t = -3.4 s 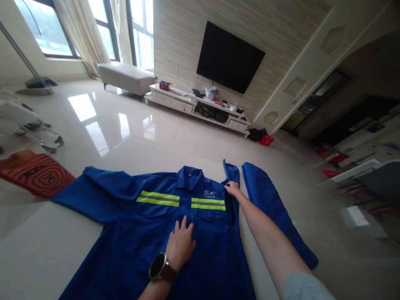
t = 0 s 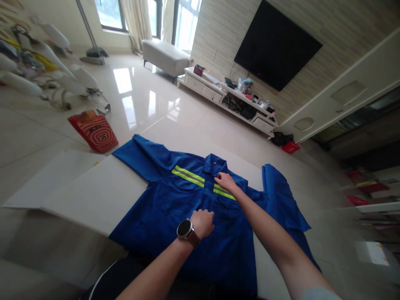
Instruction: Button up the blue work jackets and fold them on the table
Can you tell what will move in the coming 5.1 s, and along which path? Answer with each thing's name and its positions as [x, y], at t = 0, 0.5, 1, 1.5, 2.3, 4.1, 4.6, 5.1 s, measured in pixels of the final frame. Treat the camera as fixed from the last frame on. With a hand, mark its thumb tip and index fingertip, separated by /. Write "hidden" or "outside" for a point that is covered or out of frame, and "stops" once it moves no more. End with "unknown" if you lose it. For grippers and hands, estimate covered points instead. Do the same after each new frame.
blue work jacket with yellow reflective stripes: [200, 212] [201, 212] [201, 213] [203, 213] [201, 198] [208, 202] [210, 204] [210, 204]
left hand: [214, 225]/[212, 220] [212, 221]/[211, 217] [216, 222]/[214, 218] [209, 210]/[209, 205] [194, 196]/[190, 181] [108, 230]/[118, 219] [136, 285]/[138, 255] [140, 287]/[141, 260]
right hand: [216, 178]/[219, 180] [207, 181]/[206, 178] [208, 180]/[206, 178] [258, 207]/[259, 204] [222, 225]/[227, 211] outside outside outside

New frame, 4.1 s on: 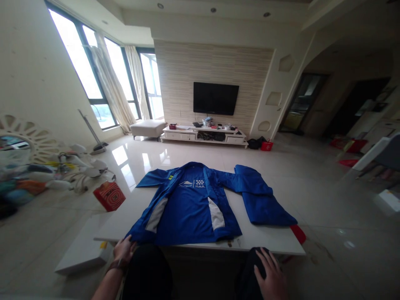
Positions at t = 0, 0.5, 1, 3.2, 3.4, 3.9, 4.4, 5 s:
left hand: [133, 227]/[137, 225] [154, 256]/[152, 244] stops

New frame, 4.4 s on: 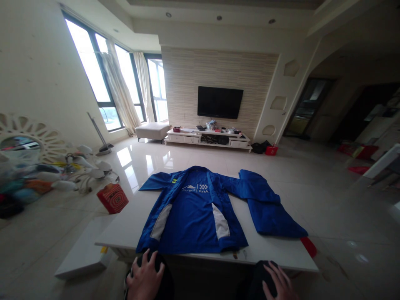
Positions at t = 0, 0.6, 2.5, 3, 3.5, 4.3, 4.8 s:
left hand: [158, 264]/[157, 252] [158, 264]/[156, 252] [163, 224]/[163, 220] [183, 248]/[189, 232] [183, 240]/[185, 238] [178, 216]/[176, 221] unknown

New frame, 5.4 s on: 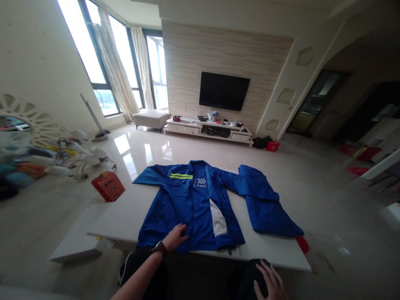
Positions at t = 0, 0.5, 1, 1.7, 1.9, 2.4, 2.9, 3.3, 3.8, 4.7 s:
blue work jacket with yellow reflective stripes: [193, 202] [191, 204] [192, 203] [192, 204] [190, 202] [190, 203] [193, 198] [194, 193] stops
left hand: [186, 237]/[187, 233] [183, 246]/[185, 223] [184, 242]/[185, 221] [187, 242]/[188, 221] [185, 241]/[188, 222] [184, 241]/[182, 217] [186, 228]/[186, 209] [194, 211]/[195, 210] [202, 209]/[200, 207] [193, 215]/[195, 211]
right hand: [257, 278]/[255, 265] [237, 241]/[238, 241] [230, 230]/[233, 229] unknown

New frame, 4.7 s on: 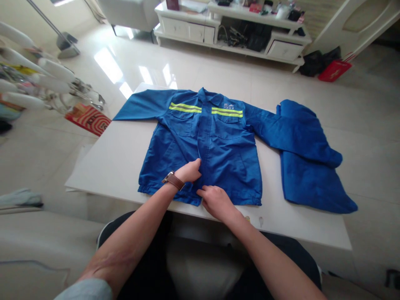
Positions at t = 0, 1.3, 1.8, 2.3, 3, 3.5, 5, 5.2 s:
right hand: [204, 197]/[198, 197] [201, 201]/[196, 204] [196, 202]/[201, 206] [200, 205]/[198, 207] [195, 213]/[193, 210] [192, 214]/[191, 209] [193, 219]/[189, 209] [196, 225]/[189, 205]

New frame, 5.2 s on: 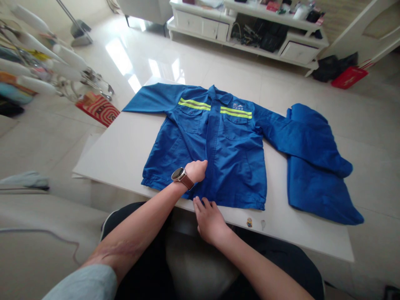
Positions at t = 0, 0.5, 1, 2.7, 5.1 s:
blue work jacket with yellow reflective stripes: [211, 142] [211, 143] [211, 143] [208, 175] [207, 174]
left hand: [203, 174]/[205, 169] [204, 174]/[205, 168] [201, 174]/[202, 170] [180, 206]/[171, 187] [189, 249]/[192, 241]
right hand: [198, 221]/[193, 202] [199, 212]/[195, 202] [193, 213]/[194, 206] [235, 247]/[234, 224] [235, 234]/[239, 213]

